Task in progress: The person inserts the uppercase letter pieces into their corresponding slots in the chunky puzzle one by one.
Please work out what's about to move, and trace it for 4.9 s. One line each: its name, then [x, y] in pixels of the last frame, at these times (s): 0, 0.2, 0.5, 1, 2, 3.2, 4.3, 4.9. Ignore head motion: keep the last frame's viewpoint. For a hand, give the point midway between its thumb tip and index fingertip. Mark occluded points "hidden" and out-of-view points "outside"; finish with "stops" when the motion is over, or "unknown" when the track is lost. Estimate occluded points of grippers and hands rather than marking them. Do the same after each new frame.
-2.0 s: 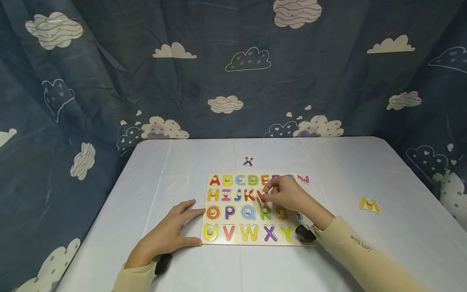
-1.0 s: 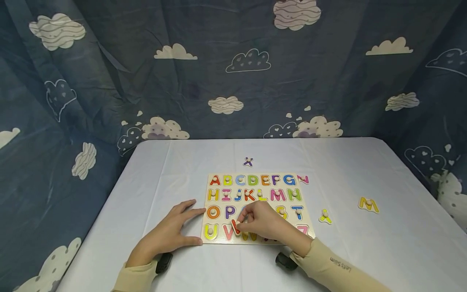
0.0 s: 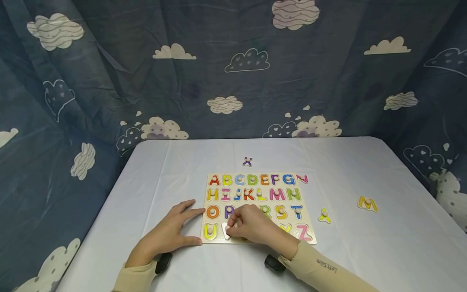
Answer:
right hand: [236, 229] [236, 229] [235, 228] [236, 230] [319, 198] [377, 201] [370, 205] [368, 204]

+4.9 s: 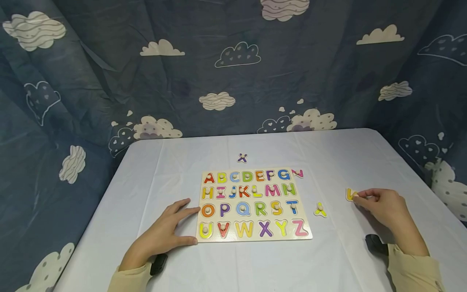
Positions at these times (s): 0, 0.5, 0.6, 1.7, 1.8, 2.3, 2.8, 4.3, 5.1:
yellow-orange letter W piece: [354, 195] [341, 192] [335, 193] [257, 224] [252, 225] [245, 228] stops
right hand: [363, 197] [348, 194] [342, 194] [265, 225] [261, 226] [254, 229] [251, 230] [252, 230] [258, 170]

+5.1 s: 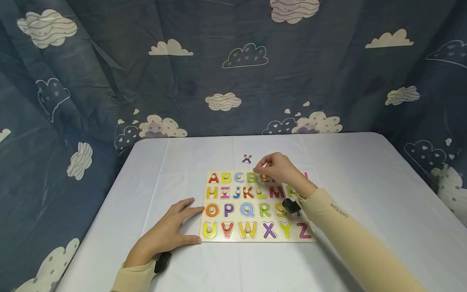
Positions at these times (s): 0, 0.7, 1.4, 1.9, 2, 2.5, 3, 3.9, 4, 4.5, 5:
purple letter X piece: [247, 159] [246, 157] [246, 157] [248, 157] [250, 158] [260, 163] [266, 174] [269, 222] [268, 225] [269, 230] [269, 229]
right hand: [262, 171] [256, 156] [253, 158] [256, 158] [257, 158] [268, 163] [273, 174] [276, 223] [276, 225] [275, 230] [275, 230]

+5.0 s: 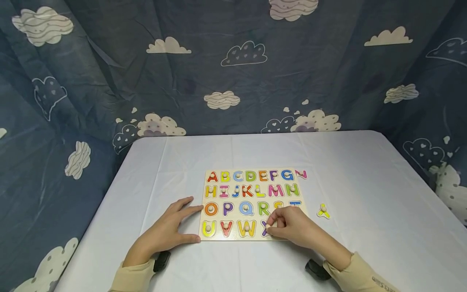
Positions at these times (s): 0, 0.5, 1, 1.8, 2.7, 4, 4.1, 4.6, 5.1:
yellow letter Y piece: [323, 212] [323, 212] [323, 211] [323, 208] [324, 208] [292, 223] [289, 225] [284, 227] [284, 228]
right hand: [274, 229] [312, 210] [327, 210] [332, 209] [331, 209] [299, 225] [296, 226] [291, 227] [290, 228]

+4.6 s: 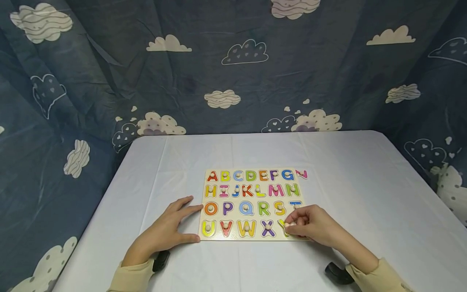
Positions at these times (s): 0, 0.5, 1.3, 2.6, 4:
right hand: [291, 227] [291, 229] [308, 177] [313, 175] [316, 177]

